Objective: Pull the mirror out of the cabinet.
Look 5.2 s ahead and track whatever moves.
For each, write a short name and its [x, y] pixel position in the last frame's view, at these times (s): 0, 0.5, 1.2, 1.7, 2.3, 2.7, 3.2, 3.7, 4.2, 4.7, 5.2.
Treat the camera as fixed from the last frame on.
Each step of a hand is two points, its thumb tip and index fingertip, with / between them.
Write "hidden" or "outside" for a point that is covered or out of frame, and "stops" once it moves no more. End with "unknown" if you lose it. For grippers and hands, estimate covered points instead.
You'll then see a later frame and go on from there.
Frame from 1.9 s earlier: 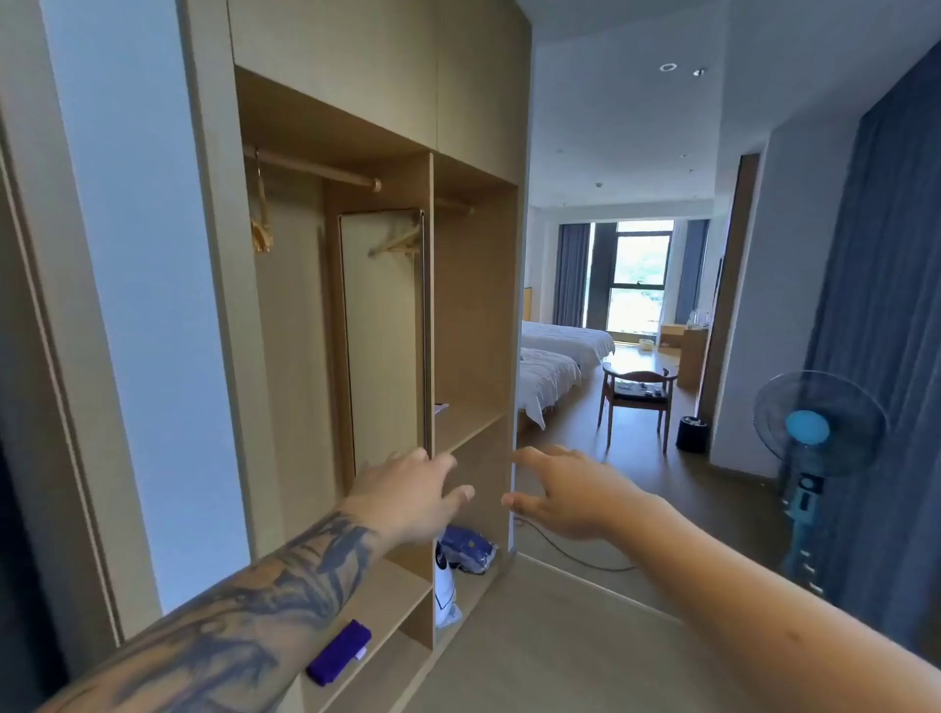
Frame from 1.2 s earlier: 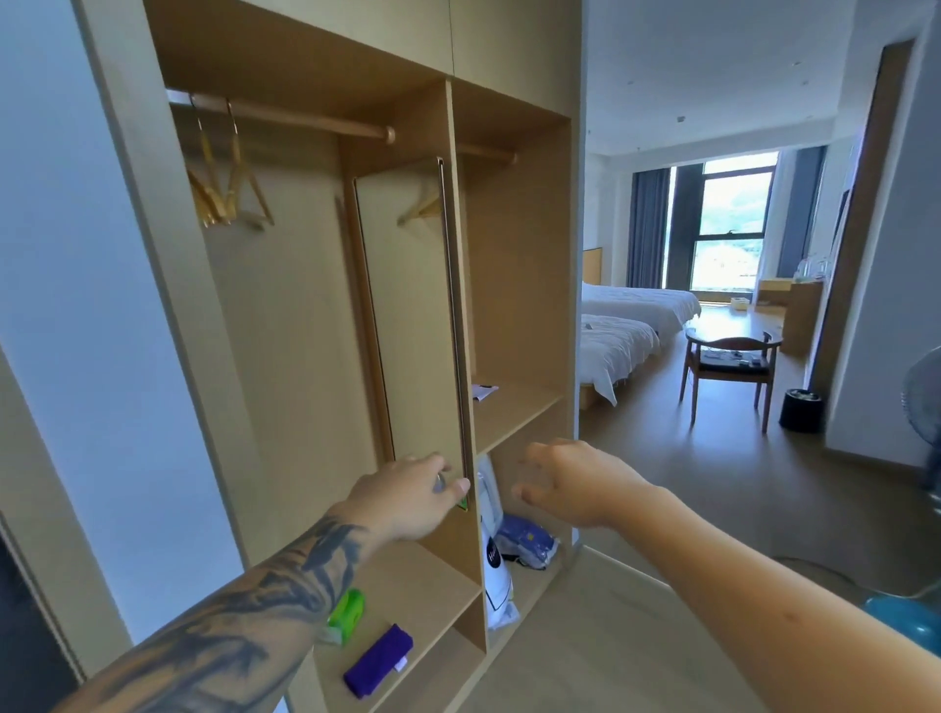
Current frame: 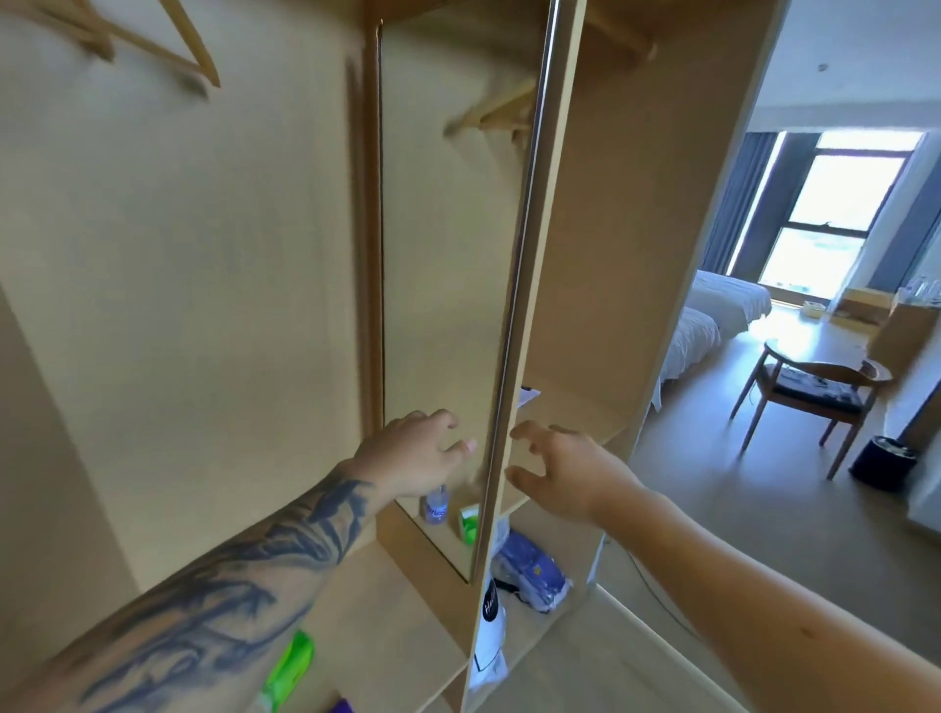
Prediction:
tall metal-framed mirror: [445, 316] [445, 316] [445, 316] [448, 347] [466, 361] [485, 360] [503, 376] [503, 375] [472, 329] [476, 314] [463, 313]
left hand: [475, 436]/[456, 421] [410, 482]/[394, 479] [466, 473]/[453, 472] [470, 487]/[453, 485] [478, 522]/[459, 511] [500, 520]/[478, 507] [546, 547]/[511, 525] [557, 547]/[522, 523] [508, 499]/[472, 470] [460, 473]/[423, 469] [460, 462]/[425, 475]
right hand: [505, 465]/[508, 431] [429, 501]/[429, 476] [473, 470]/[489, 491] [483, 470]/[497, 472] [507, 488]/[515, 488] [531, 507]/[540, 509] [569, 517]/[580, 517] [591, 501]/[601, 500] [582, 468]/[584, 465] [573, 456]/[573, 456] [555, 441]/[556, 446]

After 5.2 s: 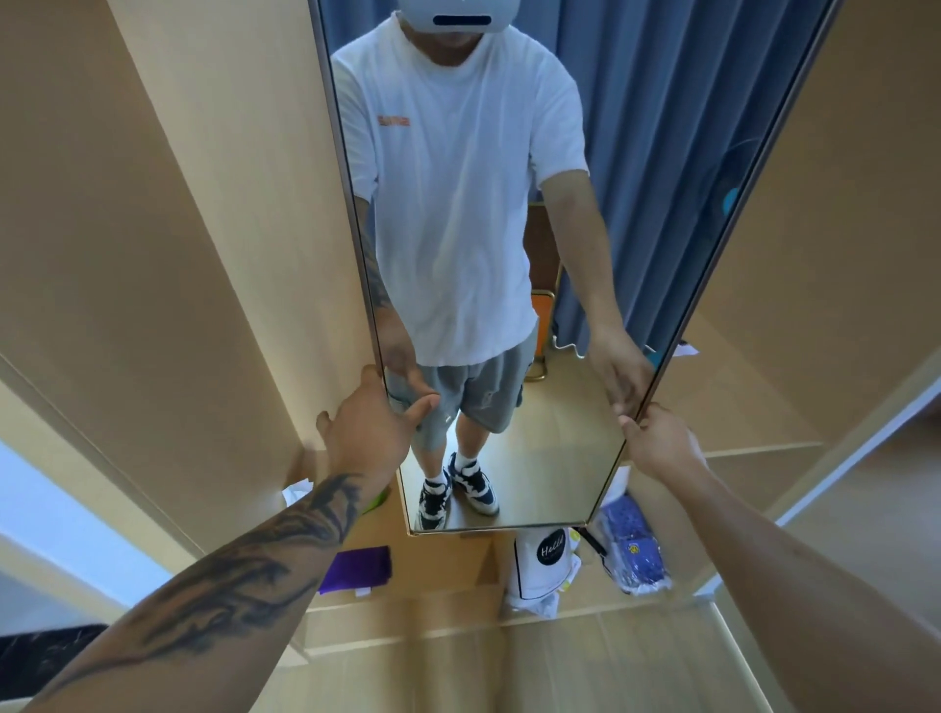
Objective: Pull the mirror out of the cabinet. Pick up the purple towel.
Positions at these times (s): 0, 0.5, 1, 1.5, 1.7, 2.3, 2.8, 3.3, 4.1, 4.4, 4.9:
tall metal-framed mirror: [544, 206] [540, 193] [536, 189] [562, 216] stops
purple towel: [356, 569] [356, 569] [356, 569] [356, 569] [356, 569] [356, 569] [356, 569] [356, 569] [349, 566] [337, 565] [306, 552]
left hand: [434, 389]/[387, 387] [437, 384]/[389, 371] [435, 392]/[392, 380] [397, 537]/[369, 515] [382, 557]/[356, 532] [283, 598]/[280, 586] [310, 588]/[306, 582] [335, 596]/[334, 590] [340, 599]/[339, 595] [325, 580]/[325, 577] [290, 533]/[295, 525]
right hand: [625, 416]/[631, 424] [622, 398]/[640, 405] [593, 412]/[615, 415] [467, 537]/[489, 531] [426, 558]/[437, 556] [348, 599]/[352, 609] [341, 600]/[342, 608] [370, 585]/[372, 584] [379, 575]/[376, 573] [363, 553]/[361, 555] [324, 527]/[326, 533]

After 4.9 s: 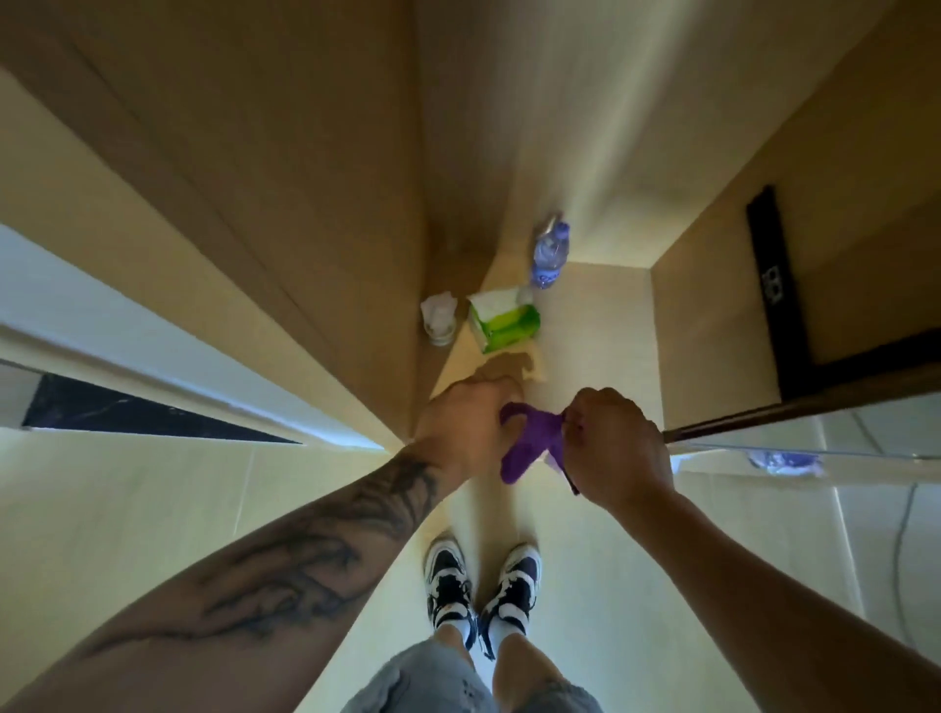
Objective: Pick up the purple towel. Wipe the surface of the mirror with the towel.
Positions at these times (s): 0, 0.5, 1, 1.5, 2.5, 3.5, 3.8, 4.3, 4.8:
purple towel: [535, 441] [645, 535] outside hidden hidden hidden hidden hidden hidden
left hand: [521, 416]/[519, 401] [656, 465]/[673, 457] outside unknown
right hand: [575, 419]/[573, 425] [733, 473]/[717, 484] outside unknown

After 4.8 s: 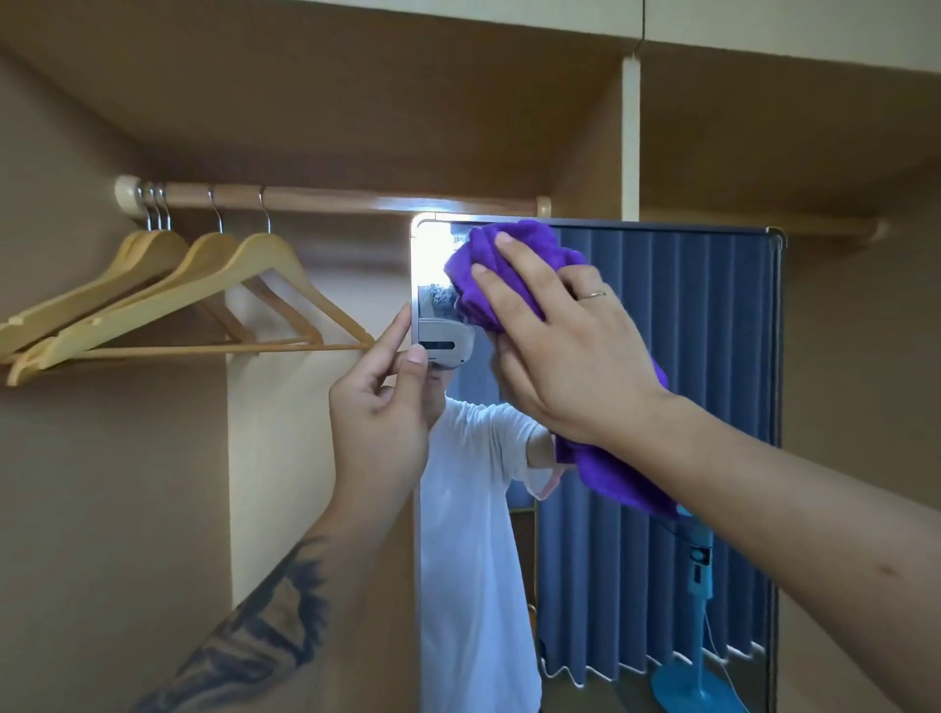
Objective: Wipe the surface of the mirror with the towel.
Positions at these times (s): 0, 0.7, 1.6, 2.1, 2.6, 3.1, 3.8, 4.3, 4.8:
purple towel: [551, 345] [648, 374] [671, 346] [697, 368] [500, 335] [731, 365] [471, 343] [658, 388] [724, 419]
left hand: [411, 351]/[406, 306] [414, 352]/[399, 298] [419, 355]/[407, 306] [414, 358]/[406, 310] [418, 361]/[402, 309] [414, 364]/[403, 309] [417, 368]/[412, 315] [420, 374]/[407, 318] [425, 424]/[404, 364]
right hand: [503, 323]/[493, 259] [617, 307]/[627, 255] [645, 312]/[634, 252] [670, 322]/[672, 262] [476, 350]/[441, 283] [711, 316]/[712, 264] [454, 364]/[415, 294] [630, 386]/[615, 319] [717, 391]/[728, 320]

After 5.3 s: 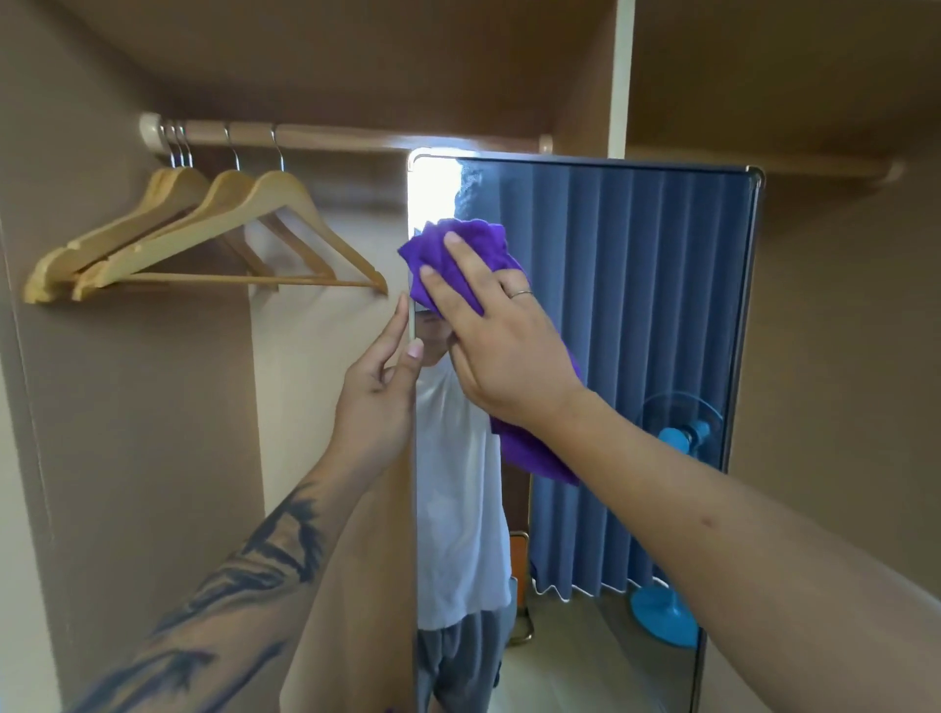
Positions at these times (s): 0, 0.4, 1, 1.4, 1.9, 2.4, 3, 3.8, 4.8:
purple towel: [478, 323] [634, 351] [644, 373] [486, 374] [650, 381] [659, 372] [467, 375] [639, 385] [670, 411]
left hand: [422, 336]/[405, 288] [425, 338]/[404, 291] [422, 335]/[405, 290] [420, 339]/[408, 291] [415, 343]/[401, 294] [415, 341]/[401, 289] [408, 347]/[413, 303] [410, 351]/[401, 303] [411, 397]/[407, 351]
right hand: [451, 329]/[434, 269] [619, 346]/[607, 282] [625, 326]/[650, 279] [462, 374]/[461, 308] [640, 372]/[627, 309] [668, 350]/[688, 283] [456, 384]/[425, 316] [654, 358]/[694, 303] [682, 386]/[705, 336]

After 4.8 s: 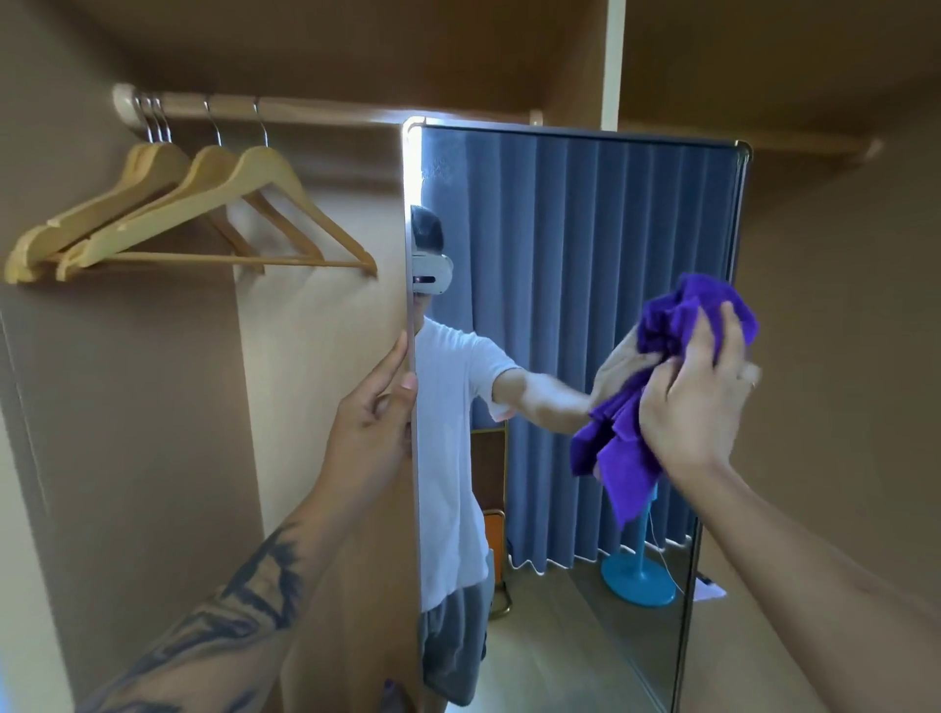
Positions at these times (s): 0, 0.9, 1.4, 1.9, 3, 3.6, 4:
purple towel: [662, 382] [552, 415] [623, 413] [475, 420] [466, 419] [666, 438] [582, 421]
left hand: [411, 373]/[404, 328] [418, 404]/[411, 359] [413, 405]/[402, 362] [416, 406]/[416, 364] [415, 412]/[413, 368] [416, 404]/[402, 364] [416, 408]/[402, 367]
right hand: [673, 358]/[695, 309] [554, 438]/[517, 388] [610, 415]/[652, 341] [482, 439]/[437, 388] [436, 463]/[429, 394] [661, 446]/[656, 380] [572, 413]/[584, 346]

